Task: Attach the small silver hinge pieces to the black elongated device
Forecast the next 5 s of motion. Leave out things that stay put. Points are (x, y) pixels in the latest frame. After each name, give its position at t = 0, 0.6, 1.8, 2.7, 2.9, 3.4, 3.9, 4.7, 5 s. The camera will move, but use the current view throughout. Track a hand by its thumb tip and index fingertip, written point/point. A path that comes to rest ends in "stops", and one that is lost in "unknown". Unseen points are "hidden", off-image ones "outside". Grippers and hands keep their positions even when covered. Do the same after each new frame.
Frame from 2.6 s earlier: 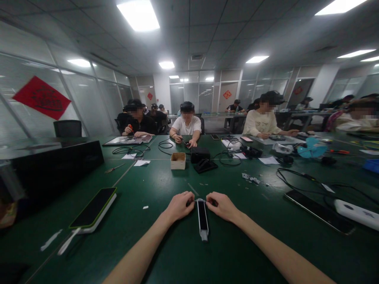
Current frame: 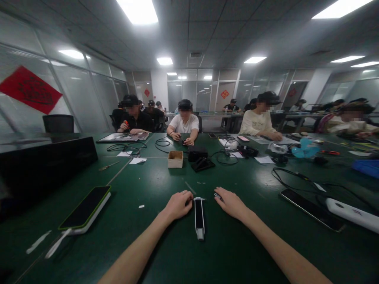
pile of small silver hinge pieces: (217, 196) (226, 196) stops
right hand: (216, 198)/(214, 191) (237, 194)/(234, 195) (233, 194)/(235, 196) (209, 199)/(208, 201) (210, 200)/(208, 201) (209, 202)/(208, 204) (208, 203)/(205, 201) (210, 208)/(212, 210) (213, 207)/(213, 207)

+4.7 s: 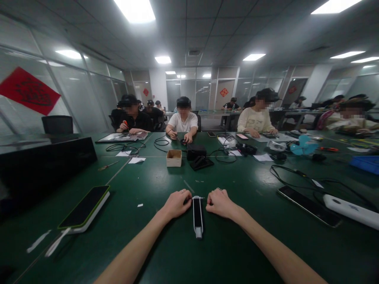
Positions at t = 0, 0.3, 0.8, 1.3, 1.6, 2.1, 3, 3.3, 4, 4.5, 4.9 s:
right hand: (208, 205)/(210, 207) (210, 205)/(210, 205) (206, 199)/(202, 199) (202, 199)/(200, 198) (202, 201)/(201, 198) (218, 188)/(216, 187) (228, 193)/(226, 194) (228, 193)/(227, 195) (227, 194)/(227, 195) (216, 192)/(212, 192) (208, 198)/(205, 197)

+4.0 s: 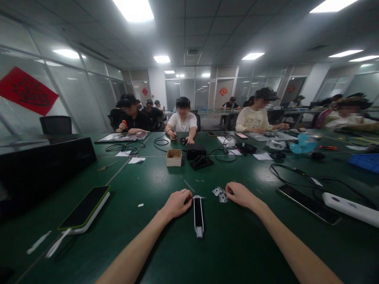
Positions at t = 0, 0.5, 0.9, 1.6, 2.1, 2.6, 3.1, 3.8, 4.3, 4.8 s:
right hand: (227, 193)/(227, 194) (216, 192)/(212, 192) (209, 197)/(206, 196) (207, 200)/(204, 198) (205, 200)/(202, 198) (204, 200)/(202, 199) (204, 201)/(202, 199) (225, 188)/(220, 186) (223, 189)/(221, 189) (225, 188)/(224, 190)

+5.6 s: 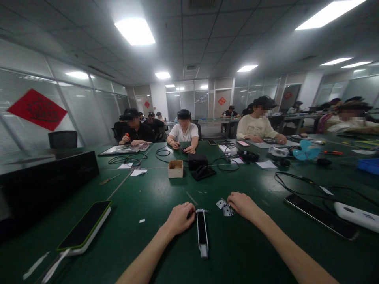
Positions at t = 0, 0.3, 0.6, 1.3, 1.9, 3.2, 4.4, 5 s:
right hand: (231, 202)/(229, 205) (229, 202)/(230, 206) (229, 202)/(231, 206) (225, 199)/(225, 201) (211, 212)/(210, 214) (208, 215)/(205, 212) stops

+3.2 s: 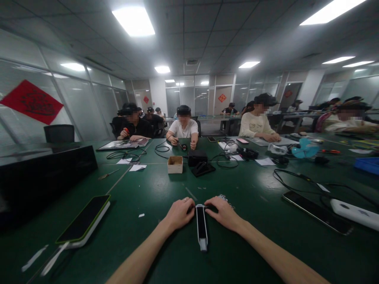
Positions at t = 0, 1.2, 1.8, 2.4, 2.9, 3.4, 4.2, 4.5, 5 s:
right hand: (207, 210)/(204, 206) (206, 209)/(204, 207) (207, 209)/(204, 207) (206, 209)/(204, 207) (207, 209)/(205, 208) (207, 208)/(205, 208) (207, 209)/(204, 207) (207, 208)/(205, 204) (230, 194)/(227, 192)

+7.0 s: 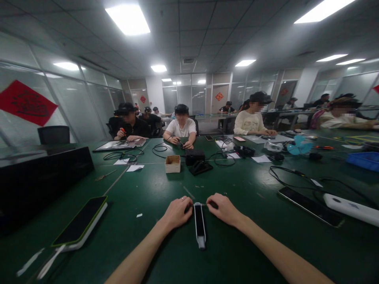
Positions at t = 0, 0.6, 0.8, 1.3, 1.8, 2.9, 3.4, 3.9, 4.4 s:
right hand: (209, 205)/(207, 206) (208, 207)/(206, 205) (208, 207)/(205, 206) (207, 207)/(203, 204) (205, 207)/(203, 206) (230, 190)/(228, 191) (229, 197)/(225, 197) (229, 202)/(226, 203) (229, 201)/(228, 203)

